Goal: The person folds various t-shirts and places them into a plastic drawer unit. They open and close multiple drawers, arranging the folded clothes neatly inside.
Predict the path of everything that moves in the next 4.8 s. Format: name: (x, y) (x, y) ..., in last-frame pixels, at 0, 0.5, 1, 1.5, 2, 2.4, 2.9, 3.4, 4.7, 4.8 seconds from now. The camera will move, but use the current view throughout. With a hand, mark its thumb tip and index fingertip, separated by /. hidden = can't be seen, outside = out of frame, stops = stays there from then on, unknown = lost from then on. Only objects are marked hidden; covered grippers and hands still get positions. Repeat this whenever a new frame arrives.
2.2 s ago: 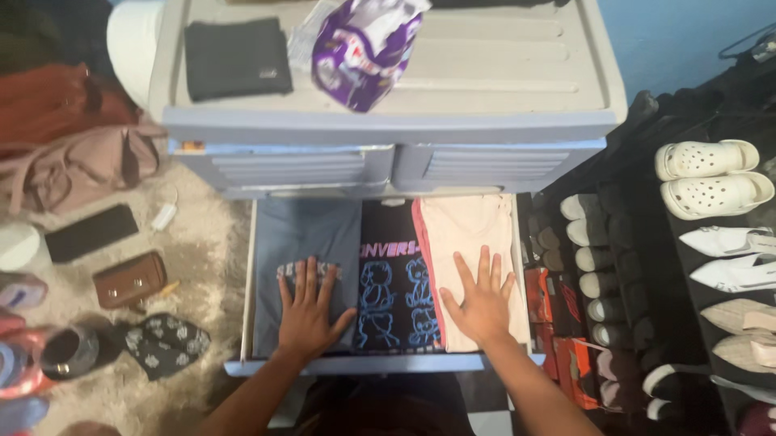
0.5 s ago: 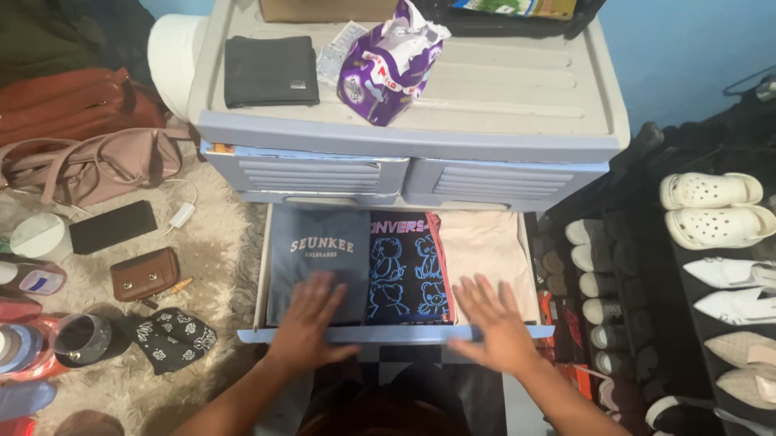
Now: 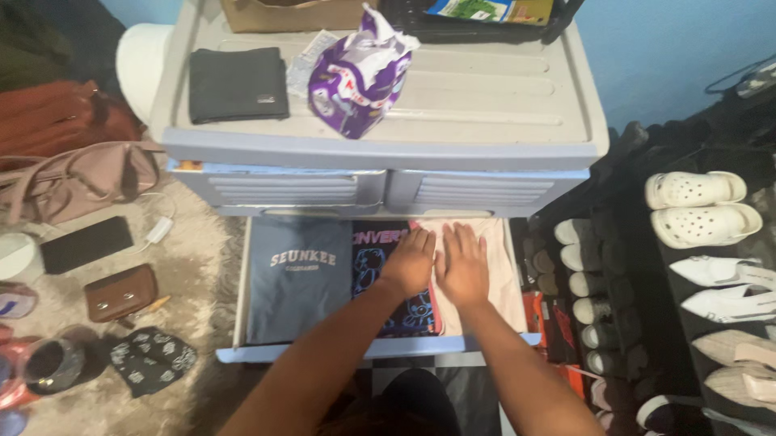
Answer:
blue-fronted plastic drawer of printed shirts: (378, 291) (378, 291) (378, 291) (378, 291) (378, 291) (370, 289) (369, 279) (356, 256) stops
left hand: (432, 260)/(431, 235) (437, 253)/(433, 216) (301, 255)/(281, 236) (306, 256)/(283, 216) (334, 368)/(317, 297) (325, 362)/(331, 309) (327, 327)/(326, 282) (452, 244)/(454, 230) (457, 234)/(452, 206) (455, 242)/(451, 212)
right hand: (440, 253)/(446, 225) (434, 255)/(450, 217) (339, 269)/(334, 246) (300, 257)/(307, 211) (348, 345)/(363, 278) (380, 361)/(365, 311) (376, 336)/(376, 298) (468, 238)/(470, 216) (458, 229)/(471, 203) (458, 236)/(472, 208)

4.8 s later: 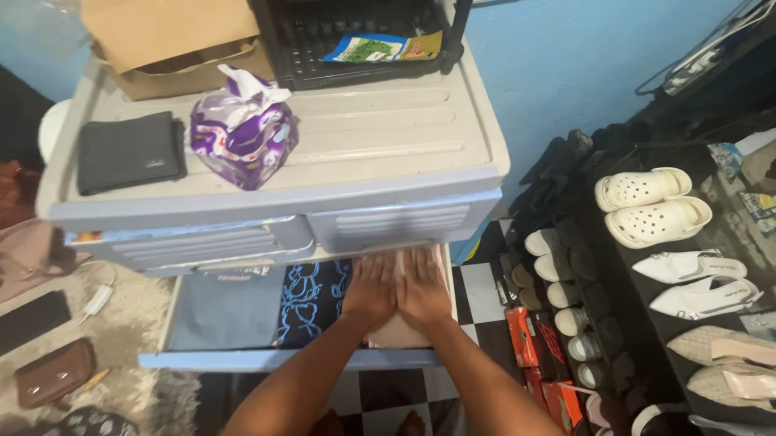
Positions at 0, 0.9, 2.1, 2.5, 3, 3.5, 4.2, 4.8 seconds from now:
blue-fronted plastic drawer of printed shirts: (308, 312) (319, 309) (310, 305) (303, 302) (300, 309) (303, 305) (299, 287) (316, 285)
left hand: (397, 286)/(391, 256) (314, 363)/(304, 313) (265, 334)/(244, 286) (240, 334)/(216, 306) (222, 336)/(177, 321) (250, 317)/(165, 329) (256, 287)/(179, 297) (275, 351)/(232, 325)
right hand: (398, 281)/(409, 250) (386, 352)/(382, 298) (330, 330)/(350, 274) (313, 330)/(312, 288) (318, 320)/(327, 311) (350, 308)/(421, 296) (348, 277)/(416, 265) (344, 331)/(400, 308)

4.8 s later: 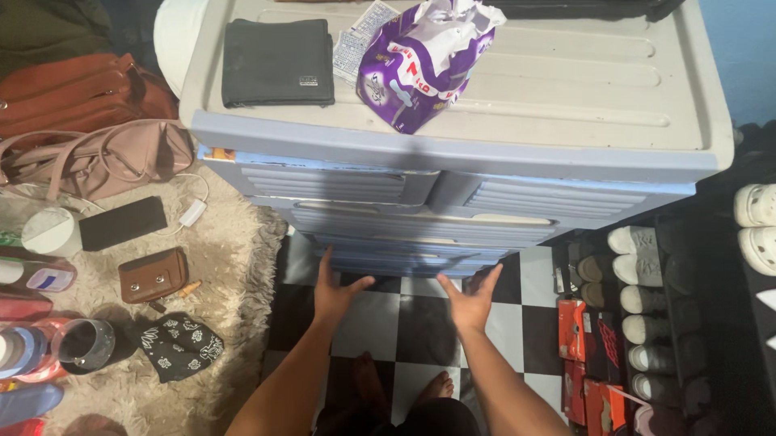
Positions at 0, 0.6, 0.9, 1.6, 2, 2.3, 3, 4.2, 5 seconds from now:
blue-fronted plastic drawer of red and white shirts: (412, 252) (412, 252) (429, 243) (428, 255) (423, 288) (434, 288) (435, 290) (436, 333) (424, 319)
left hand: (373, 281)/(330, 247) (343, 251)/(311, 231) (345, 238)/(316, 217) (329, 250)/(307, 252) (321, 311)/(297, 312) (322, 313)/(296, 311) (335, 269)/(324, 275) (340, 332)/(333, 339) (342, 322)/(334, 319)
right hand: (441, 276)/(500, 265) (493, 269)/(530, 257) (512, 250)/(539, 236) (526, 282)/(544, 265) (526, 331)/(541, 319) (545, 339)/(554, 326) (534, 277)/(544, 282) (523, 347)/(529, 356) (505, 331)/(516, 331)

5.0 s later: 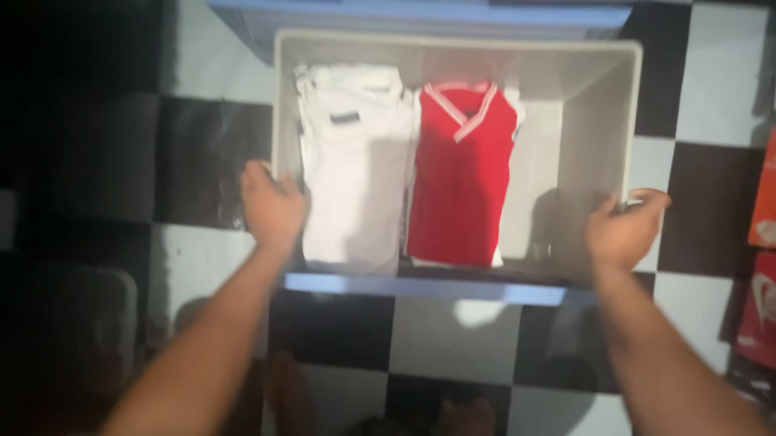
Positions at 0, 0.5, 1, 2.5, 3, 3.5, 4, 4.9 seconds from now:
blue-fronted plastic drawer of red and white shirts: (451, 167) (458, 135) stops
folded white shirt with dark label: (354, 182) (354, 182) (353, 146) (636, 169) (645, 183) (671, 180) (659, 169) (590, 139)
left hand: (291, 173)/(275, 168) (338, 200)/(334, 182) (369, 239)/(363, 183) (568, 174)/(570, 139) (509, 173)/(506, 147) (504, 184)/(499, 164) (541, 85)/(561, 82) (559, 102)/(540, 53)
right hand: (609, 192)/(635, 193) (359, 212)/(385, 202) (384, 162)/(368, 150) (730, 153)/(680, 94) (690, 168)/(629, 125) (706, 163)/(642, 113) (694, 143)/(618, 113) (590, 187)/(620, 143)

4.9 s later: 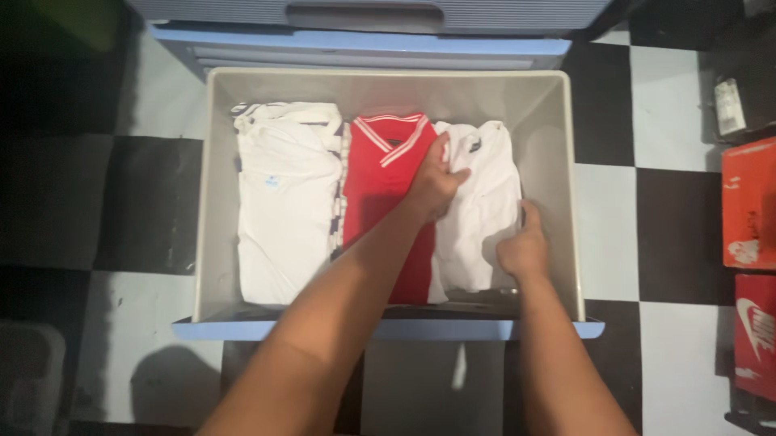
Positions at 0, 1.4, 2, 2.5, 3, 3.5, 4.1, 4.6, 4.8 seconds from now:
folded white shirt with light blue label: (285, 223) (285, 223) (279, 241) (306, 228) (314, 223) (384, 200) (384, 202) (383, 190) (386, 152)
left hand: (471, 174)/(451, 135) (277, 277)/(257, 274) (298, 301)/(283, 291) (211, 222)/(220, 163) (226, 231)/(229, 127) (343, 172)/(315, 128) (362, 175)/(361, 136) (352, 113)/(358, 84) (354, 66)/(320, 30)
right hand: (509, 244)/(528, 204) (326, 222)/(340, 218) (306, 192)/(281, 211) (329, 225)/(305, 198) (352, 230)/(333, 178) (417, 182)/(444, 146) (429, 201)/(419, 185) (421, 109)/(413, 77) (430, 83)/(453, 78)

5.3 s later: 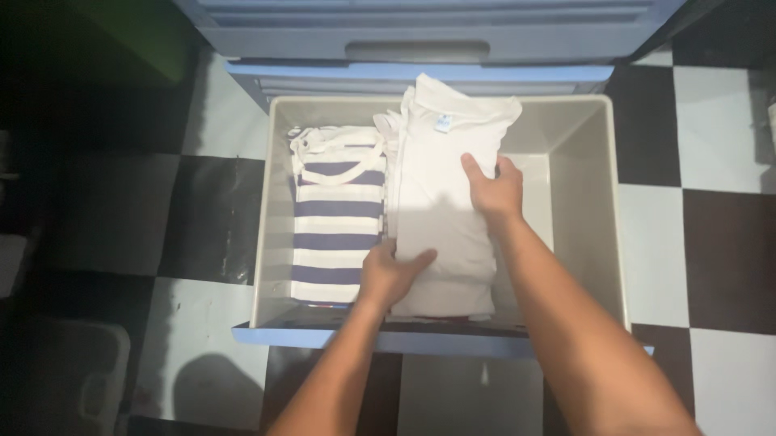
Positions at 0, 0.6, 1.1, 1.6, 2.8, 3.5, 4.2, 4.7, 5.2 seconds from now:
folded white shirt with dark label: (446, 305) hidden hidden hidden hidden hidden (439, 234) (422, 233) (344, 226)
folded white shirt with light blue label: (446, 188) (437, 206) (448, 211) (442, 217) (430, 207) (433, 219) (440, 219) (424, 218) (354, 214)
left hand: (432, 252)/(414, 249) (416, 269)/(391, 257) (436, 154)/(411, 143) (407, 163)/(397, 151) (350, 291)/(361, 252) (424, 282)/(386, 274) (409, 246)/(393, 282) (395, 247)/(413, 244) (312, 267)/(335, 241)
right hand: (465, 158)/(482, 161) (459, 155)/(484, 144) (476, 161)/(487, 143) (460, 165)/(469, 152) (385, 275)/(391, 219) (449, 261)/(496, 251) (461, 266)/(463, 275) (461, 246)/(441, 258) (400, 157)/(380, 155)

